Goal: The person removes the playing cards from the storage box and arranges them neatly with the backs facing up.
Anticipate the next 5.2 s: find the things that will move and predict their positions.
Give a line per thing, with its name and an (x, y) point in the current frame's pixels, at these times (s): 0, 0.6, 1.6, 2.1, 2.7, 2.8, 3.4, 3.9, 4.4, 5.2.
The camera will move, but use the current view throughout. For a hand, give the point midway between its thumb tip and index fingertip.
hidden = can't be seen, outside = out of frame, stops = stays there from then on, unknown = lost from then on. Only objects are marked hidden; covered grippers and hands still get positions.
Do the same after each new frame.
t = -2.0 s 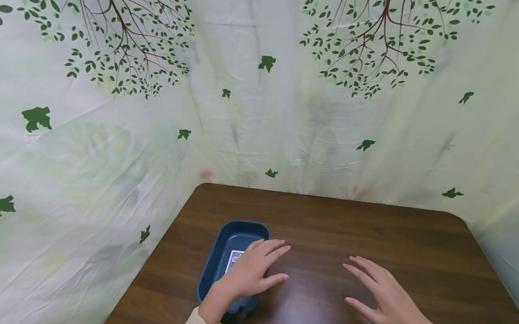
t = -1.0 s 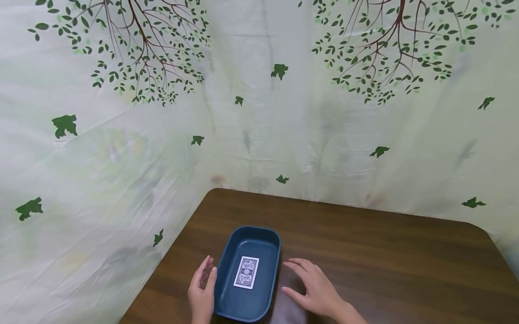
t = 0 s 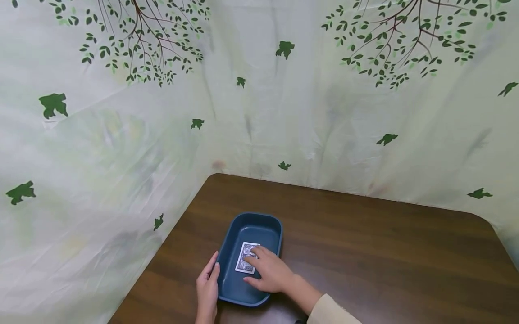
blue-backed playing card: (247, 257) (246, 256) (245, 255) (244, 255) (244, 253) (244, 253) (244, 252) (249, 242) (288, 238) (304, 268)
right hand: (236, 268) (228, 265) (231, 259) (230, 259) (231, 258) (231, 258) (230, 261) (234, 250) (272, 245) (289, 276)

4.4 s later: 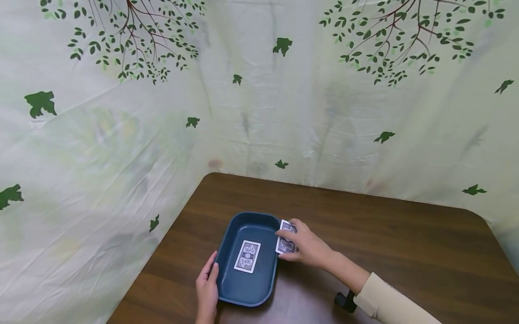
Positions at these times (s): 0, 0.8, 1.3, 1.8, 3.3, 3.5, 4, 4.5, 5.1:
blue-backed playing card: (287, 238) (303, 267) stops
right hand: (271, 245) (288, 276) (287, 278) (287, 278) (256, 242) (242, 243) (231, 251) (231, 257) (232, 258)

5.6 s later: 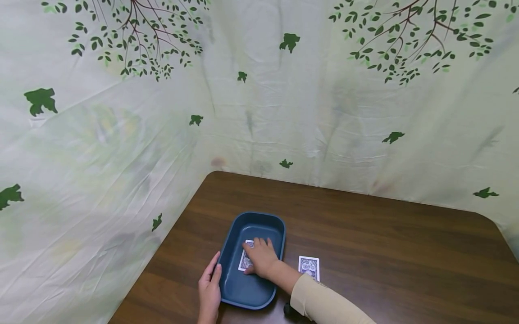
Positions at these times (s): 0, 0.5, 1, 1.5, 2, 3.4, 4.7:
blue-backed playing card: (248, 257) (248, 256) (249, 254) (259, 247) (295, 247) (336, 273) (336, 273)
right hand: (236, 259) (235, 260) (234, 261) (241, 253) (277, 251) (316, 278) (317, 279)

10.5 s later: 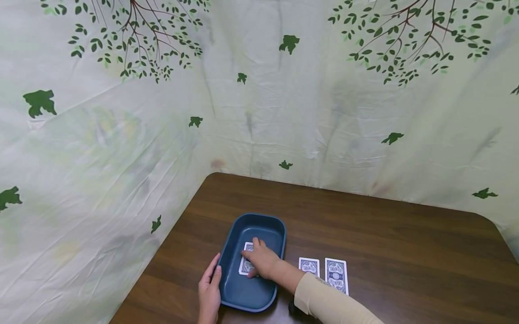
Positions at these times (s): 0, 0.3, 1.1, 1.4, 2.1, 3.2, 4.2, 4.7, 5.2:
blue-backed playing card: (249, 258) (249, 258) (248, 255) (254, 250) (332, 263) (367, 276) stops
right hand: (236, 264) (234, 265) (232, 261) (236, 257) (314, 271) (348, 282) stops

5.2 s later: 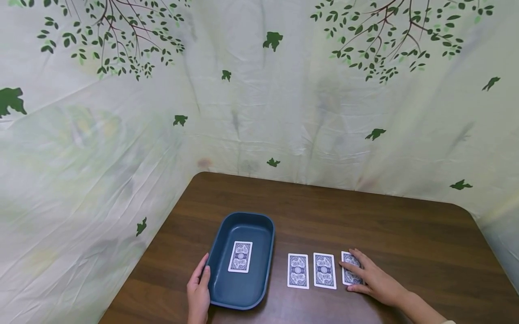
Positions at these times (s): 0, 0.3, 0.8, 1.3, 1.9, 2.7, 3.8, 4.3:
right hand: (335, 274) (335, 274) (329, 246) (277, 234) (232, 252) (221, 263) (226, 263) (227, 261)

